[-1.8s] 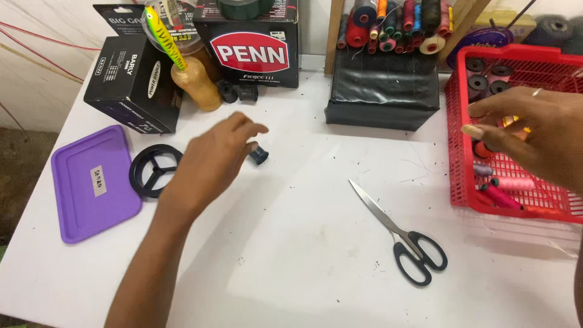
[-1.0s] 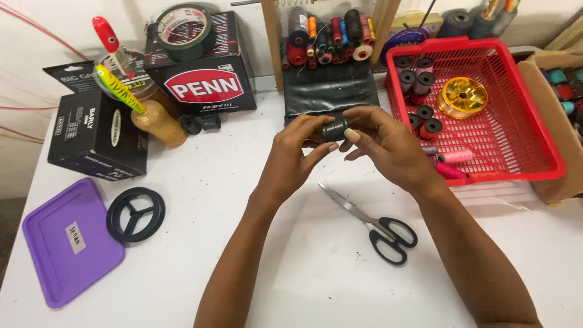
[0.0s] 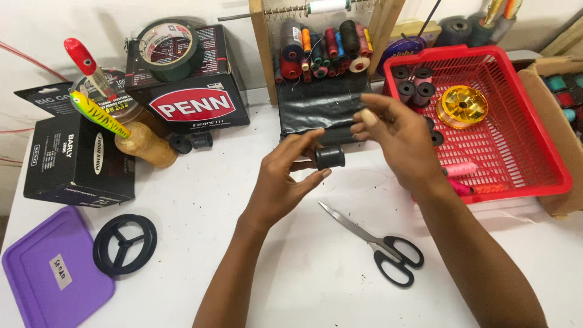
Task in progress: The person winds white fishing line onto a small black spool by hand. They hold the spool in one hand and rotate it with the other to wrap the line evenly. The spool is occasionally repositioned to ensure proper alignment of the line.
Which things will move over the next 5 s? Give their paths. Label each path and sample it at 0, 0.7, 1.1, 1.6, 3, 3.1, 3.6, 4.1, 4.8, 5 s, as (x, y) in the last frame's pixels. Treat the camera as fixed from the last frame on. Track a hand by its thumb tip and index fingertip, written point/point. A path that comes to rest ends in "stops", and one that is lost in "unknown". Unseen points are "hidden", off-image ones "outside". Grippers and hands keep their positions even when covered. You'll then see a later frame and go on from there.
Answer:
small black spool: (330, 158) (304, 137) (308, 107) (321, 116) (352, 134) (354, 137) (355, 141) (346, 137) (344, 134) (341, 132)
white fishing line: hidden (329, 25) (327, 54) (325, 74) (332, 97) (340, 98) (343, 106) (329, 87) (332, 87) (328, 93)
left hand: (328, 172)/(323, 132) (303, 150)/(295, 125) (309, 117)/(303, 96) (325, 128)/(315, 102) (348, 148)/(347, 120) (349, 152)/(349, 123) (352, 161)/(347, 124) (340, 153)/(338, 118) (339, 150)/(338, 117) (337, 143)/(336, 118)
right hand: (365, 115)/(363, 96) (326, 46)/(319, 54) (323, 108)/(320, 107) (329, 140)/(325, 140) (366, 174)/(362, 186) (368, 171)/(365, 179) (368, 150)/(375, 152) (340, 116)/(340, 117) (335, 108)/(342, 107) (338, 90)/(337, 92)

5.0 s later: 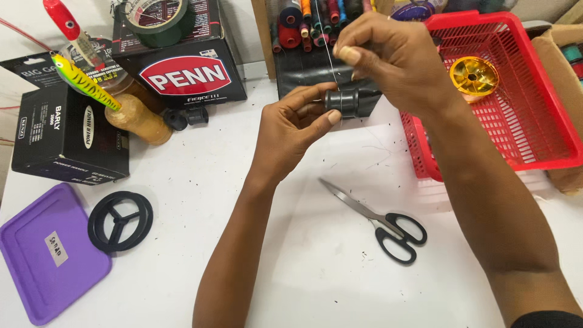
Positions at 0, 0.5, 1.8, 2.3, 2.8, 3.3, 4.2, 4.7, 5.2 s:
small black spool: (343, 102) (329, 91) (321, 82) (347, 101) (354, 122) (351, 105) (329, 128) (330, 138) (349, 162)
white fishing line: (329, 56) (321, 55) (328, 48) (364, 63) (353, 35) (366, 63) (345, 81) (342, 76) (356, 52)
left hand: (338, 114)/(337, 88) (327, 105)/(324, 81) (317, 96)/(304, 83) (343, 118)/(331, 90) (344, 137)/(338, 101) (347, 123)/(334, 93) (325, 144)/(314, 120) (328, 157)/(314, 127) (340, 175)/(335, 146)
right hand: (341, 52)/(339, 56) (365, 89)/(357, 47) (325, 111)/(320, 106) (346, 116)/(353, 126) (340, 87)/(344, 85) (350, 121)/(356, 132) (335, 179)/(335, 178) (327, 141)/(337, 138) (332, 133)/(341, 130)

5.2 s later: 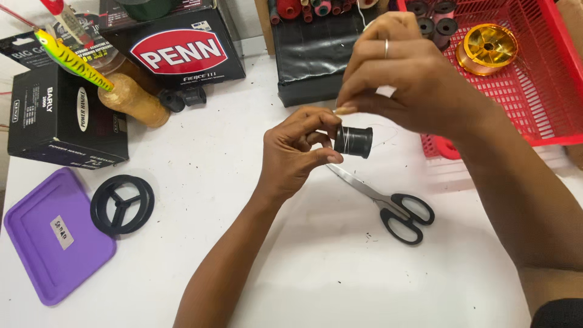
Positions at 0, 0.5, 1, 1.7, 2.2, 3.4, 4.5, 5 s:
small black spool: (353, 141) (346, 123) (332, 111) (339, 115) (334, 124) (363, 148) (354, 139) (357, 145)
white fishing line: (361, 15) (374, 54) (343, 56) (351, 59) (354, 41) (349, 111) (370, 32) (365, 30)
left hand: (344, 155)/(338, 125) (339, 140)/(329, 114) (328, 127)/(315, 104) (336, 132)/(322, 106) (330, 145)/(315, 109) (351, 164)/(344, 131) (347, 153)/(336, 125) (349, 158)/(340, 129)
right hand: (335, 109)/(344, 106) (339, 136)/(347, 144) (324, 153)/(329, 148) (329, 159)/(338, 160) (334, 121)/(345, 116) (346, 86)/(347, 84) (347, 85)/(365, 85) (351, 104)/(354, 111)

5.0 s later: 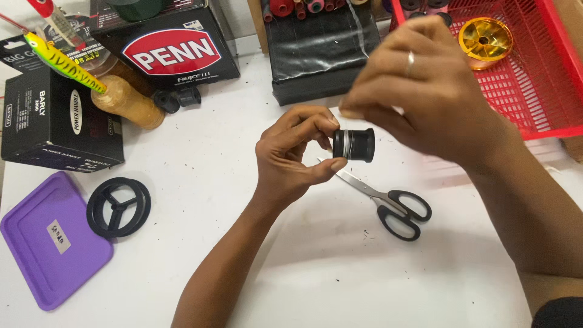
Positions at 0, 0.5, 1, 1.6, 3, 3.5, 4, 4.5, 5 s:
small black spool: (353, 145) (349, 142) (342, 135) (345, 137) (333, 124) (339, 131) (330, 125) (337, 133) (336, 126)
white fishing line: (358, 29) (354, 34) (360, 47) (359, 37) (346, 21) (347, 25) (341, 21) (350, 29) (354, 33)
left hand: (345, 158)/(336, 129) (345, 154)/(333, 127) (342, 144)/(331, 123) (342, 148)/(329, 123) (329, 135)/(317, 114) (332, 141)/(322, 120) (321, 135)/(313, 114) (327, 140)/(320, 121) (326, 134)/(321, 116)
right hand: (345, 104)/(349, 111) (338, 105)/(350, 104) (350, 133)/(353, 140) (345, 110)/(353, 109) (322, 86)/(335, 89) (329, 83)/(339, 84) (323, 91)/(334, 86) (329, 102)/(337, 96) (334, 94)/(340, 96)

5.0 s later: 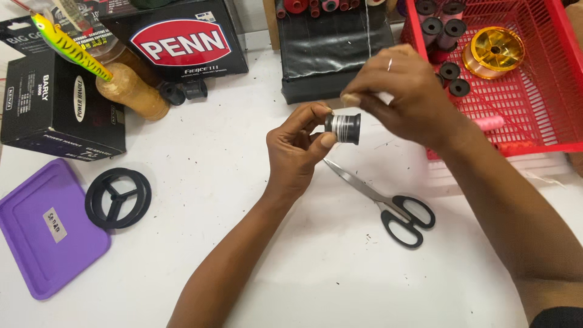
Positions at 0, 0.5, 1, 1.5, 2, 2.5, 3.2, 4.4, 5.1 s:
small black spool: (343, 128) (343, 129) (346, 132) (338, 124) (339, 123) (341, 126) (335, 122) (329, 111) (352, 123)
white fishing line: (368, 33) (359, 33) (361, 28) (364, 35) (365, 31) (362, 25) (359, 41) (363, 59) (382, 58)
left hand: (334, 135)/(329, 116) (333, 136)/(329, 118) (337, 137)/(331, 116) (331, 130)/(324, 114) (331, 128)/(324, 111) (334, 133)/(328, 117) (327, 128)/(320, 110) (321, 115)/(314, 100) (345, 131)/(338, 116)
right hand: (344, 94)/(350, 97) (339, 95)/(346, 94) (334, 93)/(345, 92) (341, 97)/(348, 97) (343, 85)/(352, 86) (344, 77)/(358, 83) (349, 116)/(346, 109) (344, 162)/(348, 153) (352, 135)/(361, 150)

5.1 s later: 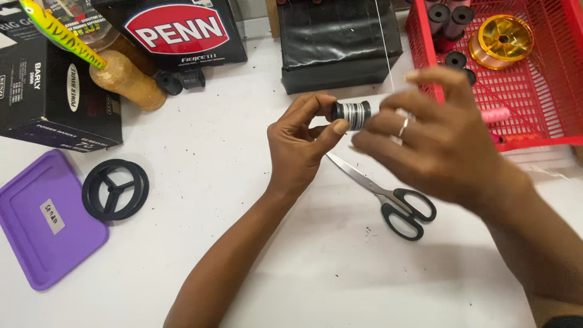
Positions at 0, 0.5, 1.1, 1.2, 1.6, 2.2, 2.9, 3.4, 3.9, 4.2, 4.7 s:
small black spool: (352, 115) (345, 111) (348, 112) (356, 124) (348, 114) (353, 114) (356, 118) (356, 119) (364, 121) (371, 127) (350, 105)
white fishing line: (384, 46) (382, 41) (383, 46) (370, 23) (374, 50) (391, 49) (368, 19) (357, 31) (355, 26) (371, 33) (374, 46)
left hand: (345, 123)/(337, 107) (334, 115)/(331, 101) (339, 116)/(333, 100) (345, 128)/(340, 109) (339, 119)/(334, 108) (346, 122)/(339, 107) (343, 125)/(339, 109) (343, 128)/(340, 111) (351, 132)/(347, 108) (367, 143)/(357, 115) (339, 117)/(332, 96)
right hand: (352, 127)/(361, 143) (353, 145)/(363, 152) (354, 129)/(366, 146) (352, 84)/(366, 88) (343, 165)/(363, 160) (357, 128)/(368, 139) (345, 82)/(356, 81) (346, 89)/(357, 85) (346, 82)/(359, 84) (354, 90)/(354, 94) (341, 136)/(349, 141)

